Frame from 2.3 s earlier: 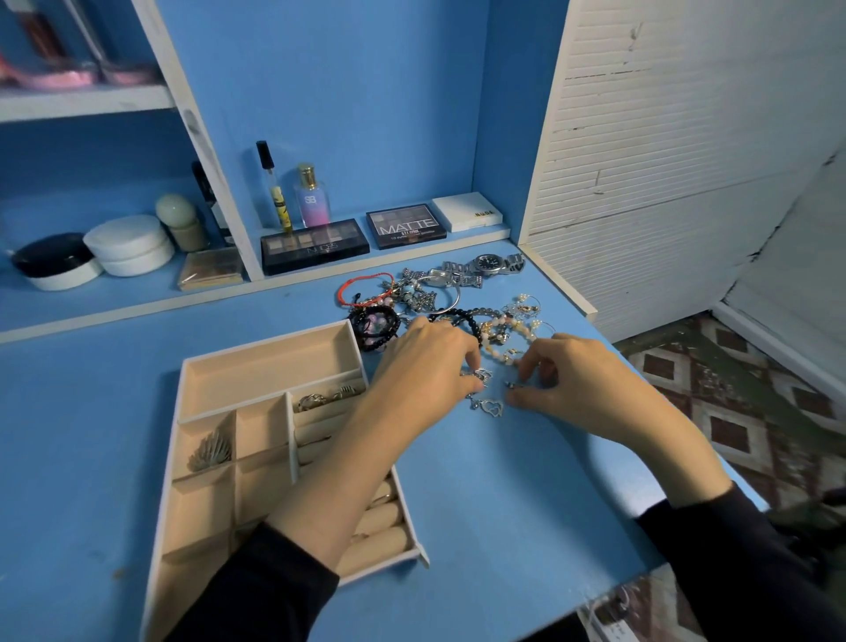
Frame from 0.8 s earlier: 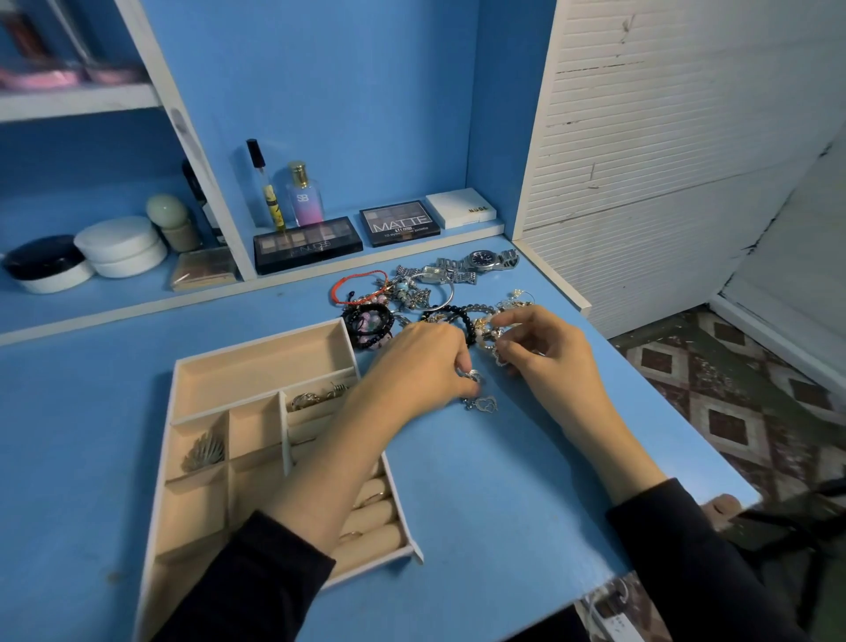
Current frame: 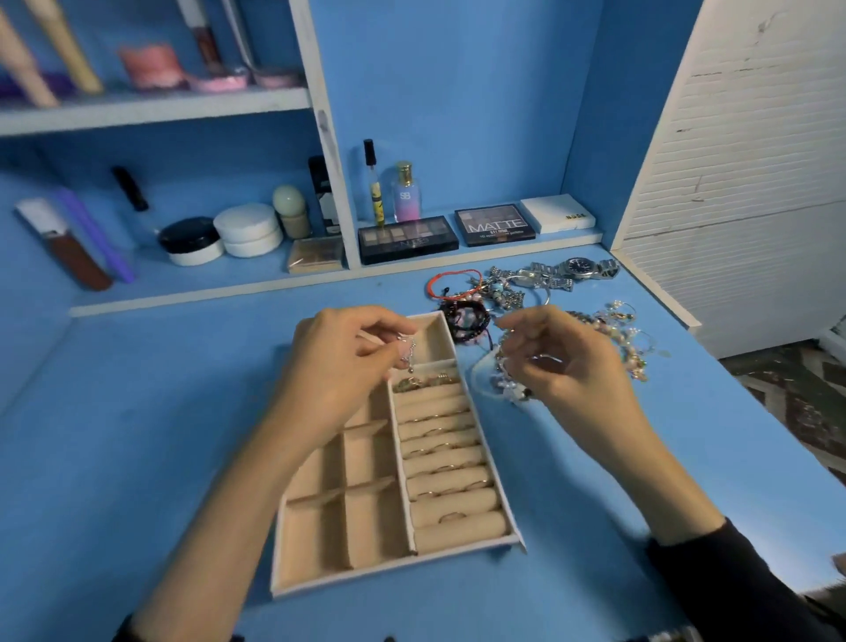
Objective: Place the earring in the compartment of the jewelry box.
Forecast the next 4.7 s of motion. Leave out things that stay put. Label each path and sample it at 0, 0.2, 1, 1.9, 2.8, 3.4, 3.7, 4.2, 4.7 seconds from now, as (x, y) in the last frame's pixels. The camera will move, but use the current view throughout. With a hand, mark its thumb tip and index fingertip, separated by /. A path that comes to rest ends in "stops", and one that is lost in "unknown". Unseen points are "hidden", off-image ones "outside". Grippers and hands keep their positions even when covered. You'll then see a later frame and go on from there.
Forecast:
silver heart earring: (408, 355) (358, 375) (360, 412) (360, 412) (360, 412) (360, 412) hidden hidden hidden
silver heart earring: (502, 348) (438, 364) (367, 407) (367, 407) (367, 407) (367, 407) hidden hidden hidden
silver heart earring: (576, 410) (576, 410) (576, 410) (576, 410) (572, 386) (566, 380) (408, 351) (362, 405) (360, 414)
silver heart earring: hidden hidden (562, 383) (562, 383) (585, 352) (567, 345) (473, 337) (384, 366) (362, 409)
left hand: (409, 343)/(423, 333) (361, 369)/(373, 360) (326, 367)/(343, 364) (528, 360)/(540, 349) (583, 380)/(573, 361) (569, 377)/(575, 367) (413, 351)/(417, 345) (364, 382)/(367, 372) (325, 356)/(338, 353)
right hand: (513, 363)/(496, 331) (442, 362)/(419, 332) (377, 386)/(334, 358) (572, 382)/(564, 375) (583, 346)/(592, 356) (571, 339)/(575, 349) (473, 333)/(479, 341) (389, 362)/(391, 366) (362, 397)/(360, 398)

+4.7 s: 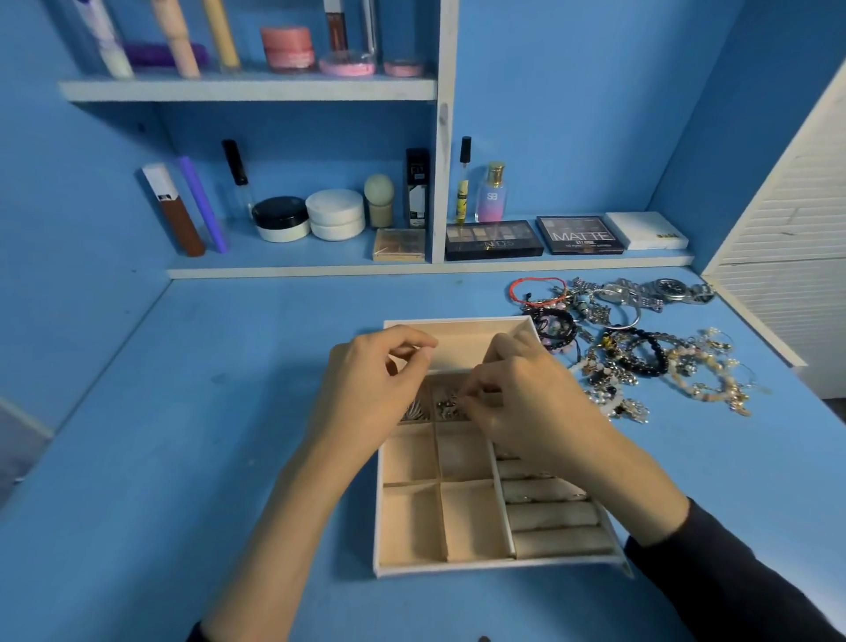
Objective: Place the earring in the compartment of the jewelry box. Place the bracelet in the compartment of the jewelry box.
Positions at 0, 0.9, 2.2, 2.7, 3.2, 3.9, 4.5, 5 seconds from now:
silver and black chain bracelet: hidden hidden (615, 368) (622, 364) (616, 314) (431, 312) (407, 447) (428, 453)
gold dangling earring: hidden hidden (681, 371) (680, 372) (670, 359) (485, 341) (454, 371) (461, 372)
left hand: (429, 346)/(444, 345) (616, 367)/(631, 365) (645, 375)/(606, 357) (640, 339)/(638, 347) (634, 263)/(639, 270) (446, 184)/(455, 195) (418, 388)/(421, 393) (431, 421)/(434, 419)
right hand: (458, 391)/(453, 392) (635, 409)/(630, 391) (688, 351)/(686, 360) (687, 351)/(686, 362) (679, 346)/(675, 351) (493, 325)/(486, 333) (460, 358)/(453, 368) (470, 356)/(464, 366)

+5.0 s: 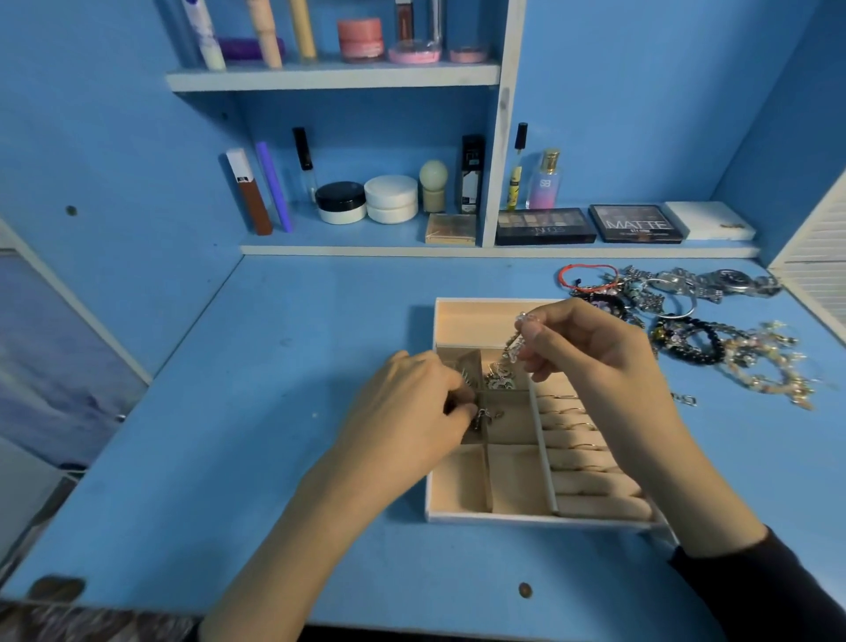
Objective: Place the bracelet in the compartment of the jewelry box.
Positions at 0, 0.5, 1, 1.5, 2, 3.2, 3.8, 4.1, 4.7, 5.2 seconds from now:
silver and black chain bracelet: (476, 418) (466, 420) (456, 422) stops
gold dangling earring: (514, 340) (525, 341) (501, 354) (451, 488) stops
pearl bracelet with black clover: (661, 392) (661, 392) (661, 392) (661, 392) (661, 392) (661, 392) (661, 392) (661, 392) (673, 393) (683, 394)
earring with dark bead: hidden hidden hidden hidden hidden (669, 393) (710, 357) (734, 352) stops
left hand: (481, 387)/(483, 387) (492, 393)/(496, 394) (434, 374)/(472, 373) (425, 340)/(450, 320) (430, 342)/(455, 322) (651, 352)/(675, 356) (646, 343)/(669, 345) (678, 370)/(690, 370) (685, 379)/(686, 380) (683, 389)/(669, 392)
right hand: (524, 326)/(517, 335) (534, 325)/(527, 335) (501, 346)/(497, 358) (443, 476)/(444, 476) (482, 436)/(478, 438) (670, 395)/(672, 392) (715, 344)/(713, 353) (743, 325)/(742, 332) (755, 324)/(753, 333) (744, 334)/(749, 324)

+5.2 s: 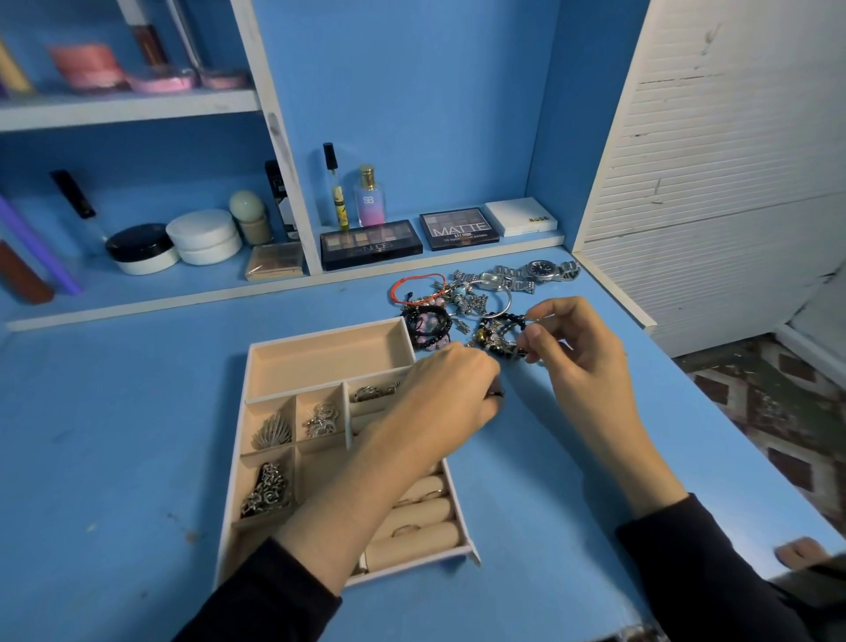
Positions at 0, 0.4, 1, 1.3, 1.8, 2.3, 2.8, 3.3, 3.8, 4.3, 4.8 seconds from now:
pearl bracelet with black clover: (497, 393) (501, 361) (377, 339) (276, 339) (306, 455) (320, 473) stops
earring with dark bead: (521, 352) (523, 352) (423, 334) (338, 364) (307, 407) (301, 435) (297, 465) (305, 464) hidden hidden hidden
white bead bracelet: (459, 382) (459, 382) (459, 382) (459, 382) (459, 382) (459, 382) (459, 382) (459, 382) (459, 382) (475, 378) (406, 367)
left hand: (497, 388)/(489, 392) (499, 350)/(498, 357) (351, 243)/(366, 249) (266, 251)/(280, 261) (305, 395)/(311, 408) (283, 409)/(305, 407) (255, 377)/(266, 358) (266, 380)/(278, 362) (449, 373)/(454, 357) (469, 365)/(473, 371) (389, 335)/(389, 333)
right hand: (531, 327)/(529, 320) (532, 326)/(531, 316) (447, 306)/(438, 290) (370, 322)/(352, 304) (335, 366)/(313, 353) (326, 390)/(297, 389) (325, 454)/(287, 452) (352, 431)/(322, 435) (535, 349)/(514, 344) (532, 356)/(513, 350) (426, 367)/(416, 367)

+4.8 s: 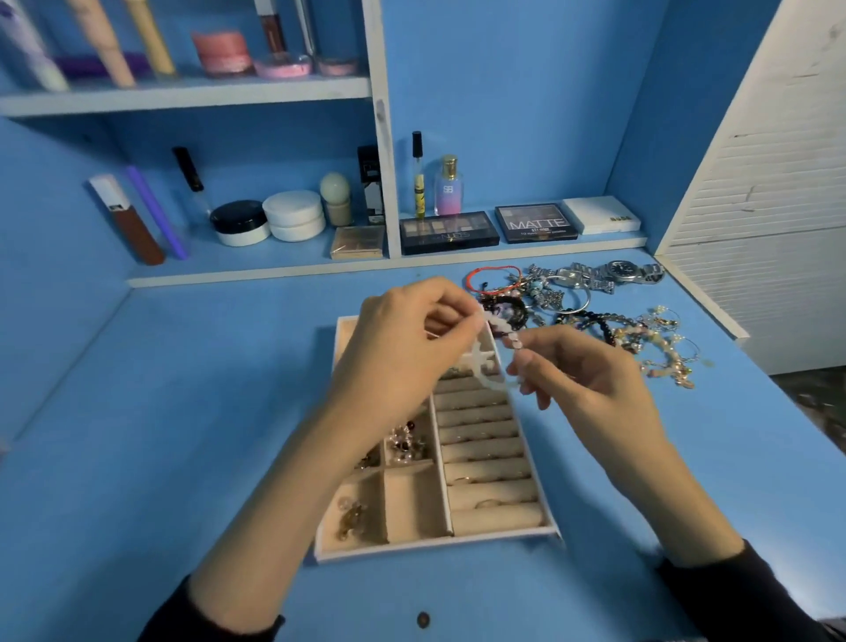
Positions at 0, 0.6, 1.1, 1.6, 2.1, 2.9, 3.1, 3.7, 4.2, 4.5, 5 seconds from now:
white bead bracelet: (493, 352) (349, 372) (344, 396) (356, 402) (357, 400) stops
peach bead bracelet with gold charms: (656, 355) (656, 355) (656, 355) (656, 355) (656, 355) (665, 355) (659, 337) (616, 347) (589, 347) (558, 341) (443, 341)
pale flower earring: hidden hidden hidden hidden hidden hidden hidden (677, 345) (667, 352) (620, 346) (504, 343)
left hand: (485, 318)/(487, 316) (349, 376)/(341, 377) (347, 394)/(336, 376) (331, 396)/(364, 384) (409, 352)/(439, 349) (669, 347)/(657, 348) (669, 310)/(662, 311) (643, 312)/(648, 312) (616, 301)/(627, 302) (583, 295)/(596, 296) (461, 295)/(472, 289)
right hand: (516, 353)/(506, 352) (360, 352)/(347, 339) (362, 391)/(334, 392) (416, 368)/(377, 376) (521, 350)/(488, 349) (716, 359)/(690, 342) (709, 361)/(680, 345) (687, 350)/(680, 347) (680, 355)/(686, 362) (630, 344)/(636, 360) (514, 339)/(517, 359)

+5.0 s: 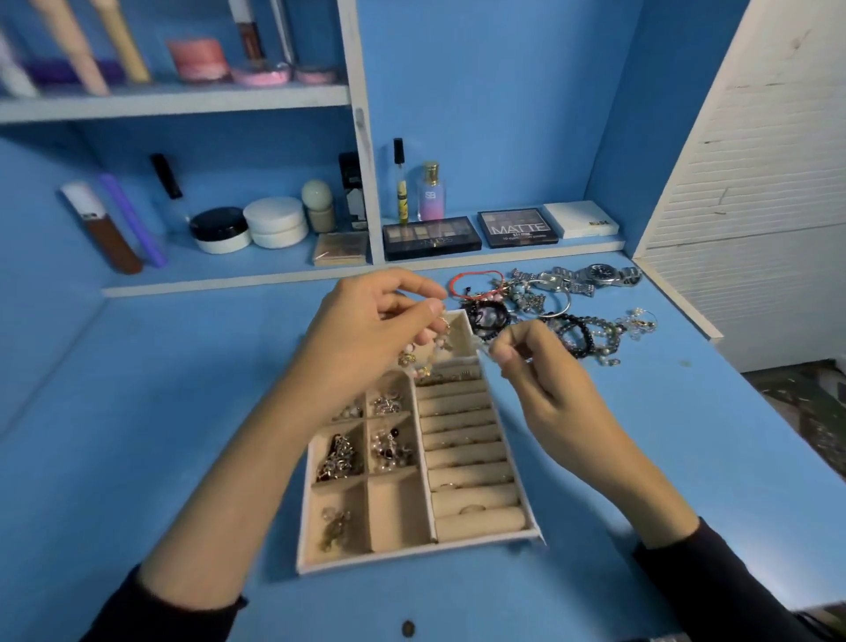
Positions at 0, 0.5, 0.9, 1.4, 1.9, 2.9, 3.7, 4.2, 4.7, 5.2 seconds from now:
peach bead bracelet with gold charms: (426, 347) (334, 396) (324, 405) (313, 396) (315, 395) (372, 523) (377, 515) (376, 519) (398, 495) (388, 509)
pale flower earring: (485, 348) (386, 434) (374, 419) (343, 447) (323, 511) hidden hidden hidden hidden hidden
left hand: (441, 302)/(452, 295) (355, 349)/(370, 342) (337, 346)/(353, 338) (321, 336)/(330, 327) (324, 337)/(338, 330) (406, 483)/(403, 474) (398, 502)/(404, 464) (408, 502)/(408, 480) (417, 517)/(422, 474) (416, 537)/(433, 492)
right hand: (495, 344)/(498, 363) (403, 434)/(410, 443) (389, 423)/(397, 430) (363, 442)/(370, 453) (329, 527)/(341, 520) (413, 422)/(395, 421) (423, 438)/(386, 427) (430, 421)/(403, 419) (500, 356)/(481, 342) (499, 357)/(481, 343)

